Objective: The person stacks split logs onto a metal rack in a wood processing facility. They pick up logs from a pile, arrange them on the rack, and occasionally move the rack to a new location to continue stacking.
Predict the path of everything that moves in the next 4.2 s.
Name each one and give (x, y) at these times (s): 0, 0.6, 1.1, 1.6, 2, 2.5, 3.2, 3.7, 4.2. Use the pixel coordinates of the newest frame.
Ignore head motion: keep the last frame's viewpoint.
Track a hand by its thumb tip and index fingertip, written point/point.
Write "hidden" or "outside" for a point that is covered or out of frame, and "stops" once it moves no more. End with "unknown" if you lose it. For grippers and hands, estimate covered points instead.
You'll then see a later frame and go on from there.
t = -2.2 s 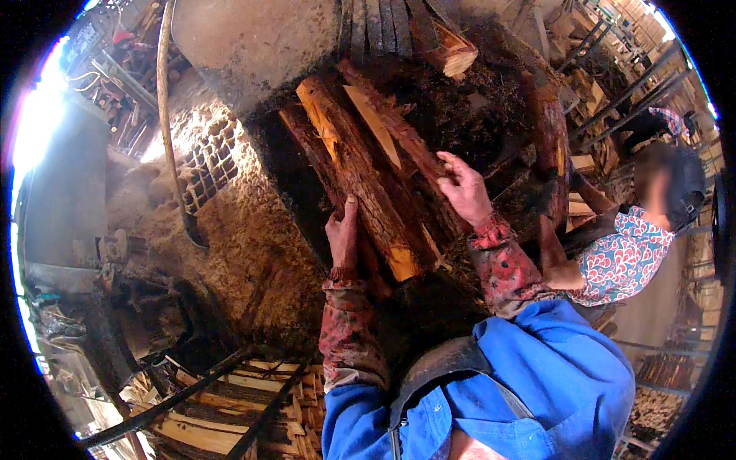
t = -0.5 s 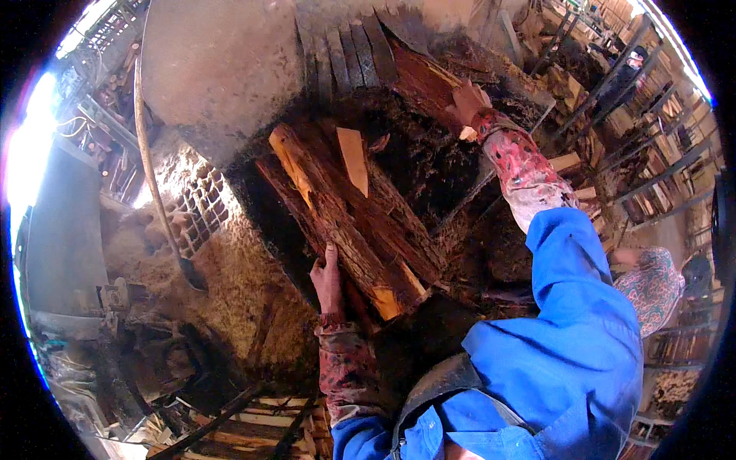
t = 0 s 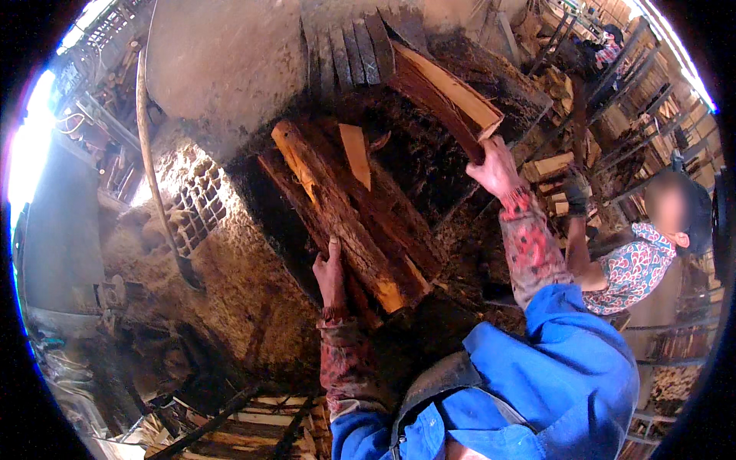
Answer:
thin wood slab with pale edge: (435, 106) (393, 109) (393, 109) (357, 120) (367, 183) (360, 172) (369, 180) (369, 180) hidden
long pale-faced wood slab: hidden hidden hidden (464, 132) (464, 132) (464, 132) (478, 187) (385, 167) (372, 172)
right hand: (473, 161)/(482, 143) (430, 250)/(434, 227) (406, 149)/(413, 127) (406, 152)/(401, 130) (412, 201)/(413, 190) (403, 231)/(402, 210) (487, 217)/(493, 206) (396, 199)/(409, 192) (389, 196)/(393, 192)

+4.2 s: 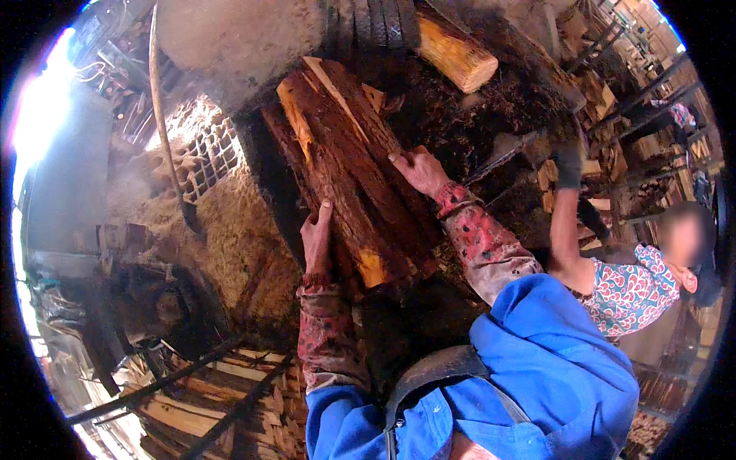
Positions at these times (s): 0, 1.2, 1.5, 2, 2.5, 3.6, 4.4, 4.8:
bundle of bark-covered wood slabs: (347, 178) (351, 301) (351, 300) (370, 315) (371, 392) outside outside outside
left hand: (327, 199)/(323, 211) (338, 313)/(355, 293) (352, 319)/(366, 300) (378, 335)/(378, 310) (387, 386)/(390, 356) outside/(422, 451) outside outside
right hand: (391, 158)/(399, 156) (420, 251)/(420, 237) (418, 243)/(413, 235) (419, 243)/(416, 245) (404, 295)/(399, 294) (380, 432)/(392, 426) outside outside

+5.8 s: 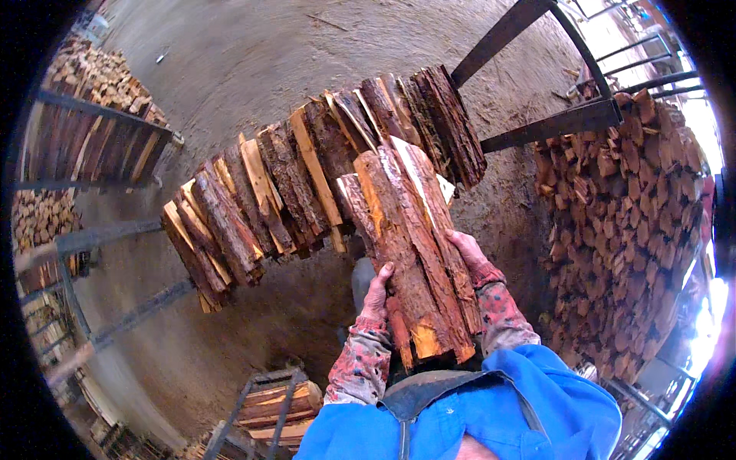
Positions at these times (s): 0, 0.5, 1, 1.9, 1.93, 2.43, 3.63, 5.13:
bundle of bark-covered wood slabs: (412, 247) (383, 185) (385, 132) (392, 142) stops
left hand: (389, 262)/(401, 262) (362, 201)/(374, 201) (393, 163)/(371, 160) (339, 264)/(328, 264) (336, 262)/(326, 262) (308, 297)/(305, 303) (334, 269)/(326, 272) (404, 291)/(394, 293)
right hand: (447, 230)/(439, 236) (418, 170)/(417, 176) (418, 162)/(437, 147) (398, 264)/(406, 262) (394, 265)/(402, 264) (391, 282)/(396, 277) (413, 330)/(413, 333) (447, 358)/(442, 360)

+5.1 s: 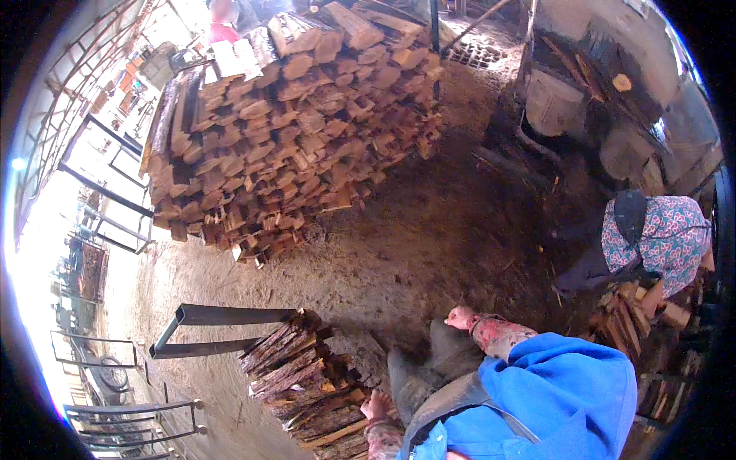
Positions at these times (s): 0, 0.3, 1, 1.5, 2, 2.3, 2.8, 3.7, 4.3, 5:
left hand: (375, 391)/(377, 399) (370, 381)/(376, 388) (376, 376)/(383, 379) (377, 406)/(384, 406) (436, 410)/(443, 407) (447, 417)/(453, 415) (466, 451)/(471, 448) unknown
right hand: (442, 324)/(449, 322) (464, 313)/(469, 314) (450, 297)/(454, 297) (387, 321)/(390, 319) (401, 312)/(405, 309) (423, 308)/(427, 304) (417, 369)/(420, 364) (394, 412)/(397, 406) (389, 422)/(393, 416) outside

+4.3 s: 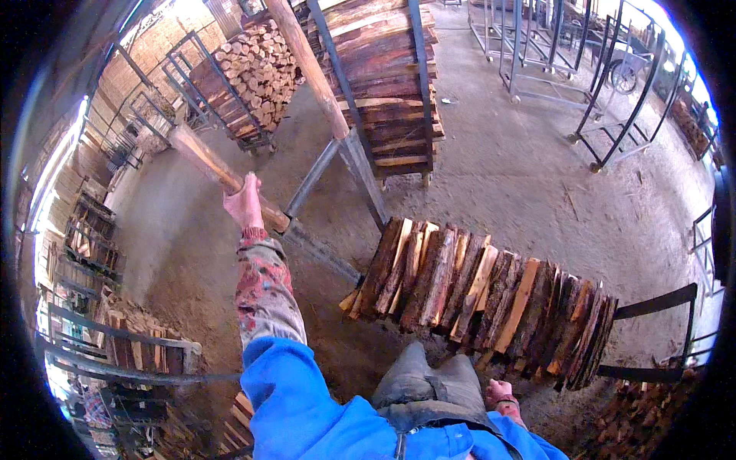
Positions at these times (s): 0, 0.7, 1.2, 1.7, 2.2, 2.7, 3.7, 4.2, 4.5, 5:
left hand: (250, 171)/(242, 176) (263, 184)/(253, 178) (281, 200)/(273, 183) (279, 200)/(274, 184) (284, 216)/(285, 194) (280, 221)/(288, 197) (275, 224)/(285, 213) (296, 212)/(302, 204) (275, 224)/(283, 217) (244, 230)/(249, 215)
right hand: (490, 379)/(487, 382) (449, 329)/(449, 334) (425, 355)/(425, 359) (413, 333)/(411, 339) (386, 361)/(387, 364) (381, 360)/(379, 364) (311, 364)/(304, 366) (301, 358)/(301, 357) (284, 356)/(283, 355) (295, 353)/(294, 353)

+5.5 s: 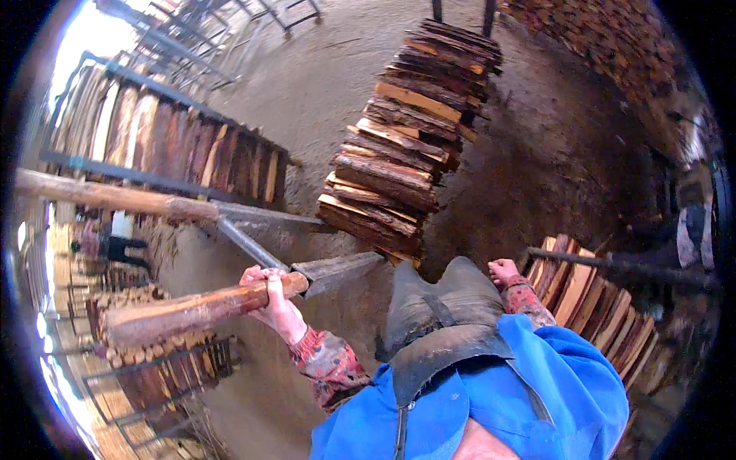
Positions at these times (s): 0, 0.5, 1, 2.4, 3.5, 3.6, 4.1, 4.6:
left hand: (275, 275)/(256, 272) (255, 281)/(242, 283) (256, 283)/(245, 286) (440, 159)/(433, 169) (576, 84)/(573, 85) (575, 87)/(570, 87) (588, 89)/(584, 87) (620, 84)/(617, 84)
right hand: (488, 264)/(488, 267) (517, 239)/(518, 243) (524, 238)/(525, 244) (568, 197)/(568, 202) (604, 191)/(600, 198) (613, 190)/(610, 197) (627, 183)/(623, 191) (646, 166)/(642, 174)

